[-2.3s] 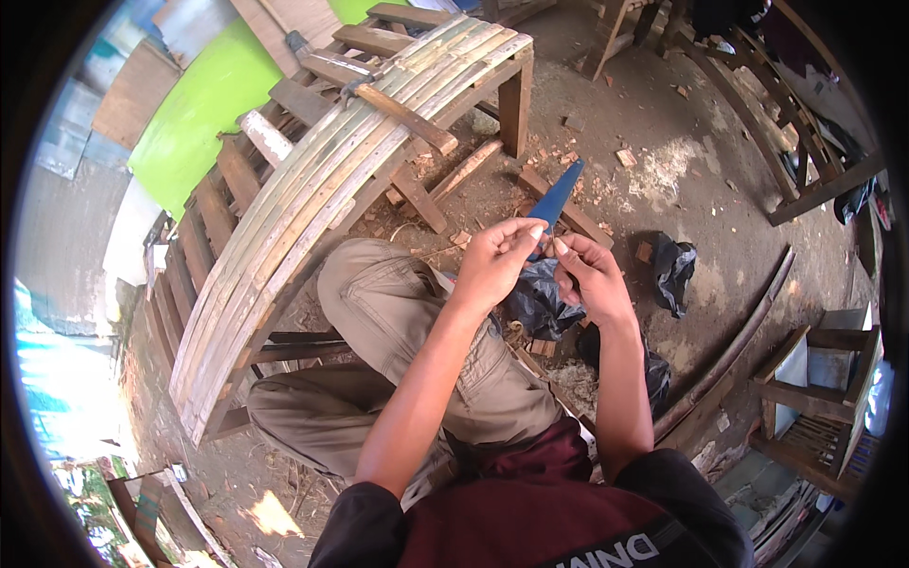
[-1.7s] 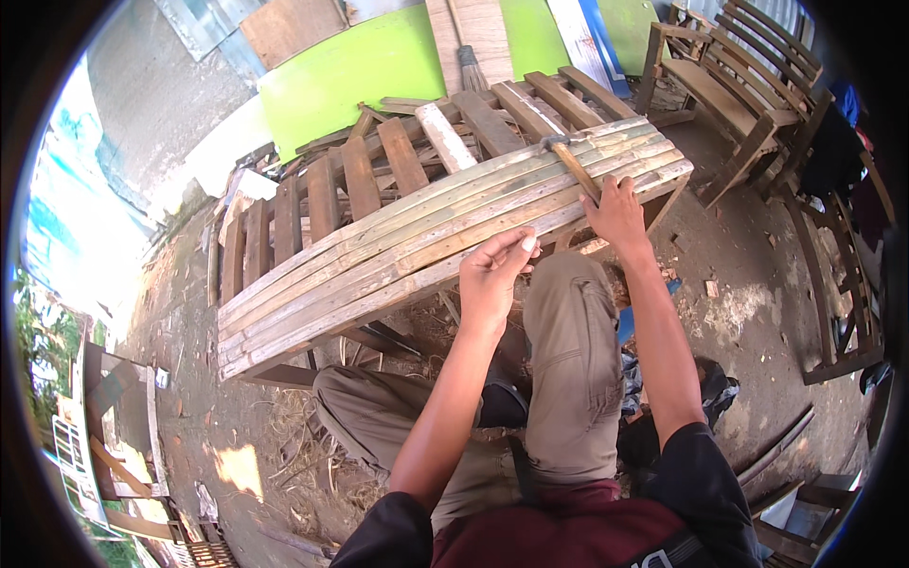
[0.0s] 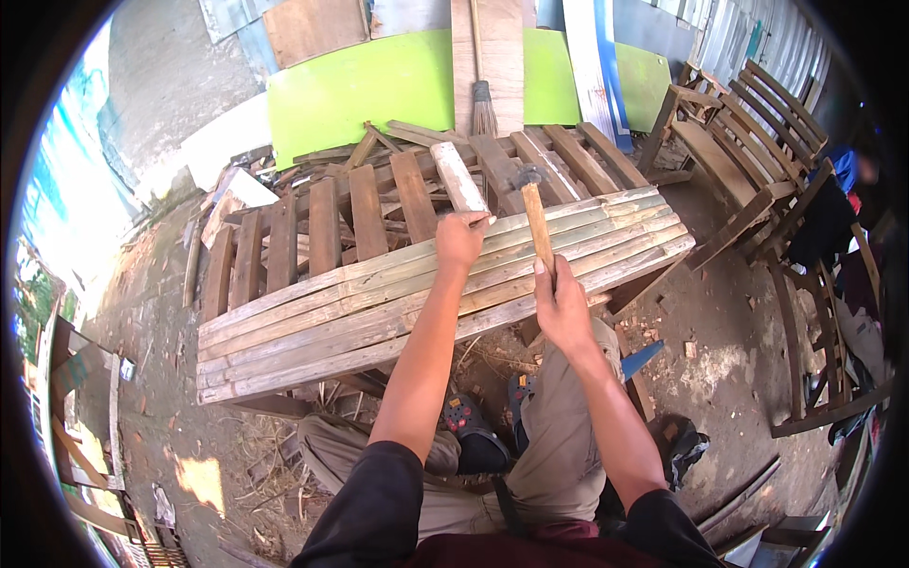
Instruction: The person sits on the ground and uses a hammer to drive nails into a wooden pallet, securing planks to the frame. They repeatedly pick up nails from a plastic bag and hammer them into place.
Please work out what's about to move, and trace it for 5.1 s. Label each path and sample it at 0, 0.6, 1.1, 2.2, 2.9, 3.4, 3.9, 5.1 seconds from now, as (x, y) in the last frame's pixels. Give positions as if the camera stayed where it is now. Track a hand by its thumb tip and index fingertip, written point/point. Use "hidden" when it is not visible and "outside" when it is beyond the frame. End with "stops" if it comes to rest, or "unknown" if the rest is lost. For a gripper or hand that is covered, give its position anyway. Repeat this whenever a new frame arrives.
claw hammer with wooden handle: (537, 222) (515, 220) (517, 217) (530, 207) (525, 204) (510, 207) (534, 202) (517, 209)
right hand: (539, 268)/(546, 269) (526, 253)/(538, 258) (531, 254)/(543, 257) (537, 249)/(548, 253) (527, 247)/(536, 257) (523, 240)/(536, 251) (533, 248)/(537, 267) (524, 252)/(534, 265)

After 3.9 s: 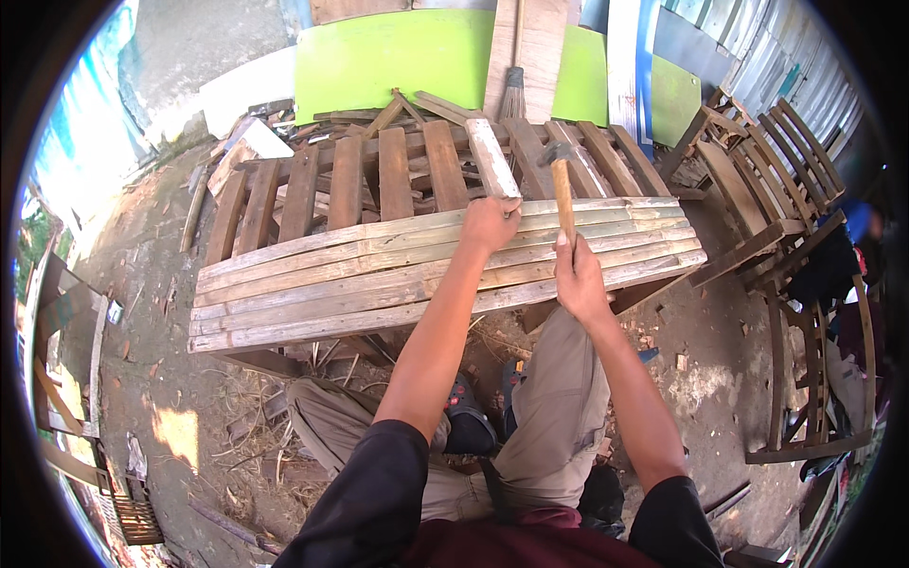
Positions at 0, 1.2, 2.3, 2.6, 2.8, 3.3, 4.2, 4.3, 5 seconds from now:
claw hammer with wooden handle: (564, 196) (548, 199) (577, 162) (572, 153) (600, 149) (590, 176) (712, 165) (573, 189) (604, 125)
left hand: (516, 212)/(516, 201) (510, 214)/(515, 203) (511, 230)/(489, 201) (501, 235)/(471, 208) (506, 233)/(476, 206) (506, 238)/(477, 209) (505, 240)/(474, 209) (509, 240)/(479, 208) (500, 242)/(468, 213)
right hand: (557, 240)/(556, 260) (549, 242)/(555, 257) (571, 218)/(568, 227) (575, 201)/(562, 224) (581, 204)/(569, 218) (578, 223)/(565, 231) (636, 209)/(603, 223) (593, 232)/(577, 253) (612, 186)/(593, 226)

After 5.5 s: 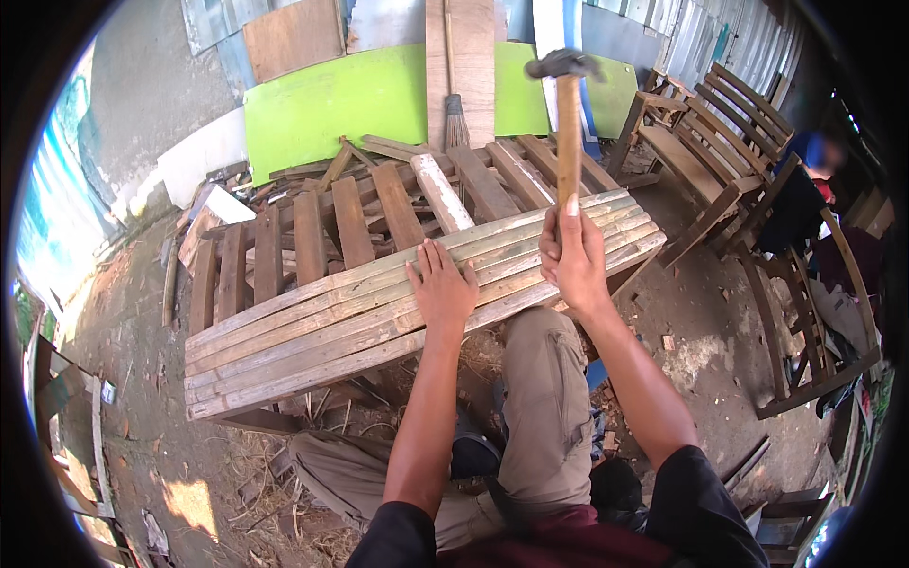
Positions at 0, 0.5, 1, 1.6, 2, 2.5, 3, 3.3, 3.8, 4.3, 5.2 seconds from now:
claw hammer with wooden handle: (570, 131) (534, 146) (495, 243) (507, 244) (523, 259) stops
left hand: (467, 267)/(433, 244) (470, 264)/(435, 242) (472, 263)/(438, 238) (465, 265)/(432, 240) (544, 283)/(544, 266) (608, 439)/(602, 432) (582, 447)/(572, 441) (578, 446)/(567, 438) (587, 447)/(575, 441) (585, 445)/(575, 437) (594, 441)/(585, 432)
right hand: (563, 209)/(543, 242) (536, 229)/(528, 258) (512, 270)/(516, 311) (531, 274)/(549, 272) (600, 337)/(608, 333) (584, 472)/(584, 474) (563, 458)/(569, 455) (564, 457)/(568, 452) (561, 458)/(563, 455) (558, 458)/(563, 455) (573, 460)/(579, 461)

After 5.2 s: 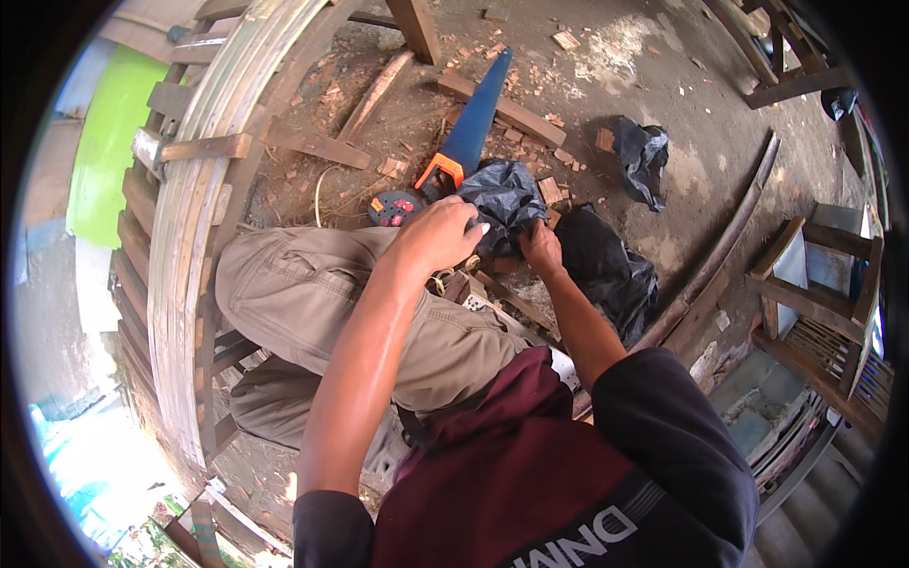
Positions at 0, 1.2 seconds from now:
left hand: (485, 229)/(473, 218) (185, 283)/(185, 263)
right hand: (525, 234)/(535, 229) (213, 154)/(202, 118)

